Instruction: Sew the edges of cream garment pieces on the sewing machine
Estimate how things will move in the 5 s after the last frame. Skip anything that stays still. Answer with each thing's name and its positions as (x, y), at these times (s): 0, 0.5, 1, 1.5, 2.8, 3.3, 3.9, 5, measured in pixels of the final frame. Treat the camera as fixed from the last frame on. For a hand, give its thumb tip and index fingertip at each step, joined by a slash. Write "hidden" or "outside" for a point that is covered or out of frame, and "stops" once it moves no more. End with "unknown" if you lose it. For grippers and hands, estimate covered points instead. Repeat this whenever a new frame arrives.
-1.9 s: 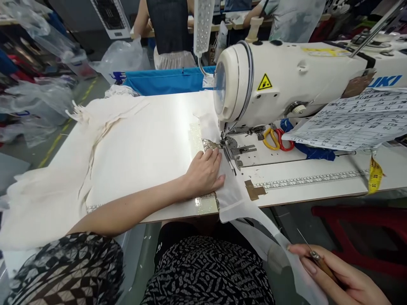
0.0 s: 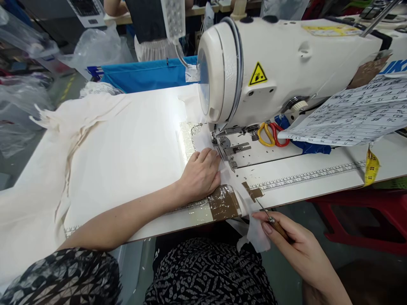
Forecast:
wooden-handled awl: (272, 221) (259, 206) (244, 208) (241, 198) (250, 206) (239, 179) (226, 162) (226, 162)
cream garment piece: (230, 180) (230, 176) (225, 176) (223, 177) (222, 171) (221, 164) stops
left hand: (219, 170)/(221, 159) (221, 169)/(220, 158) (215, 164)/(217, 155) (213, 160)/(216, 150) (211, 155)/(215, 152) (210, 150)/(212, 150) stops
right hand: (262, 223)/(250, 217) (252, 209)/(240, 200) (236, 210)/(227, 203) (234, 202)/(226, 195) (238, 211)/(225, 194) (238, 186)/(230, 177) (229, 167)/(222, 161) (229, 167)/(227, 159)

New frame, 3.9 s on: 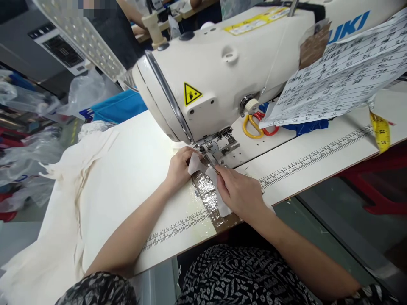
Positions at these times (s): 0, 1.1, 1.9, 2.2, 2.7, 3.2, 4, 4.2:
wooden-handled awl: (216, 169) (216, 169) (255, 227) (256, 219) (246, 217) (241, 196) (226, 180) (224, 178)
cream garment piece: (210, 173) (211, 173) (220, 184) (221, 180) (223, 186) (227, 196) (220, 197) (217, 195)
left hand: (200, 157)/(202, 159) (200, 158)/(202, 161) (201, 172)/(208, 160) (201, 170)/(208, 160) (199, 170)/(209, 161) (198, 165)/(208, 161) stops
right hand: (219, 174)/(213, 168) (219, 174)/(217, 165) (253, 234)/(242, 227) (251, 227)/(242, 220) (237, 220)/(229, 216) (237, 203)/(231, 200) (225, 187)/(220, 186) (222, 183)/(217, 181)

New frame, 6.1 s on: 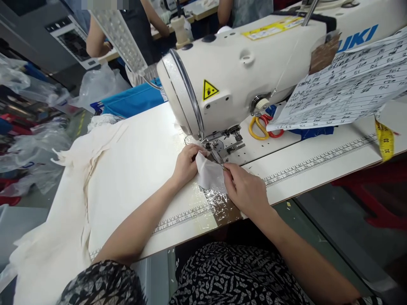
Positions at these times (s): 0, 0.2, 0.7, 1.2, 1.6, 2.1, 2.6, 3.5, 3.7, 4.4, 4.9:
wooden-handled awl: (223, 166) (222, 166) (222, 166) (220, 165) (221, 166) (221, 165) (225, 171) (252, 202) (250, 206) (242, 198) (236, 193)
cream garment piece: (209, 173) (209, 173) (209, 173) (209, 173) (209, 173) (209, 173) (211, 175) (226, 193) (225, 193) (225, 190) (224, 187)
left hand: (206, 152)/(207, 156) (206, 152)/(207, 156) (206, 152)/(207, 156) (208, 152)/(207, 156) (206, 152)/(206, 155) (204, 153)/(203, 155) (205, 157)/(210, 160) (210, 171)/(215, 160) (210, 172)/(216, 160) (213, 174)/(214, 157) (216, 179)/(218, 163)
right hand: (226, 171)/(222, 167) (226, 171)/(222, 166) (225, 170)/(221, 165) (223, 169)/(221, 164) (224, 170)/(220, 164) (224, 170)/(221, 166) (228, 175)/(224, 170) (251, 203)/(254, 201) (254, 204)/(250, 203) (250, 197)/(241, 190) (245, 194)/(235, 188)

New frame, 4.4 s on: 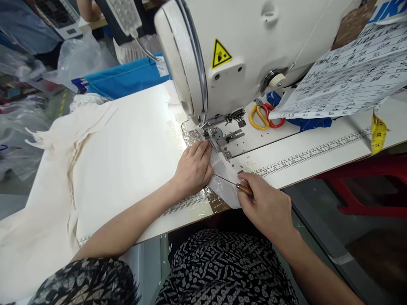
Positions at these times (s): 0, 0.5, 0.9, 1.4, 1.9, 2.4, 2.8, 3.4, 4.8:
wooden-handled awl: (239, 186) (234, 182) (227, 176) (222, 165) (231, 176) (237, 182) (252, 177) (254, 178) (217, 172)
cream garment piece: (223, 178) (223, 175) (219, 171) (213, 168) (224, 164) (222, 167) (220, 162) (203, 144) (194, 130)
left hand: (211, 162)/(212, 145) (213, 168)/(216, 151) (211, 165)/(214, 149) (203, 154)/(208, 142) (214, 164)/(214, 152) (216, 168)/(216, 153) (215, 168)/(215, 152) (217, 170)/(216, 153) (208, 157)/(210, 145)
right hand: (248, 185)/(239, 178) (244, 182)/(233, 176) (236, 179)/(228, 176) (227, 173)/(220, 168) (230, 182)/(223, 175) (237, 184)/(230, 178) (249, 181)/(242, 175) (249, 179)/(242, 174) (213, 168)/(209, 163)

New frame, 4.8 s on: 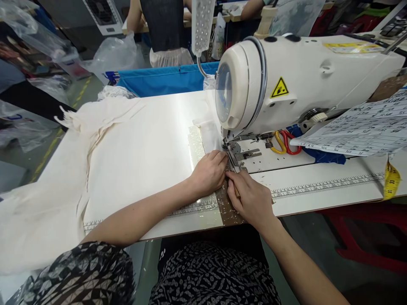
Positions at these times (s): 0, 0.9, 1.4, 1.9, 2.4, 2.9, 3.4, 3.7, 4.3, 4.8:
wooden-handled awl: (234, 185) (223, 182) (221, 186) (220, 190) (218, 194) (185, 180) (254, 232) (316, 279) (316, 263) (306, 253)
cream garment piece: (213, 140) (210, 134) stops
cream garment piece: hidden hidden (43, 211) (42, 209) (39, 209) (172, 201) (204, 205) (237, 217) (240, 206) (241, 196)
left hand: (224, 168)/(228, 157) (217, 162)/(220, 156) (87, 199)/(87, 192) (57, 209)/(64, 208) (67, 211)/(71, 212) (181, 224)/(179, 220) (193, 187)/(187, 165) (226, 186)/(221, 165) (230, 175)/(227, 157) (229, 168)/(226, 153)

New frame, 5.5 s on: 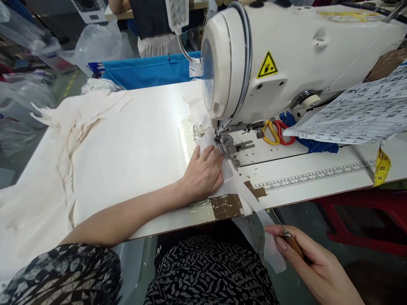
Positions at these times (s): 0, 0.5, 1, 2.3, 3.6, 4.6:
wooden-handled awl: (287, 236) (274, 220) (262, 204) (253, 214) (247, 182) (228, 162)
cream garment piece: (234, 185) (232, 178) (231, 175) (225, 179) (225, 164) (218, 157)
left hand: (222, 169)/(222, 156) (222, 170)/(223, 156) (222, 166)/(221, 153) (218, 167)/(221, 152) (213, 146)/(214, 148) (215, 146)/(214, 146)
right hand: (275, 239)/(263, 232) (265, 222)/(253, 216) (255, 211)/(246, 202) (246, 218)/(237, 212) (246, 190)/(235, 182) (233, 165)/(228, 158)

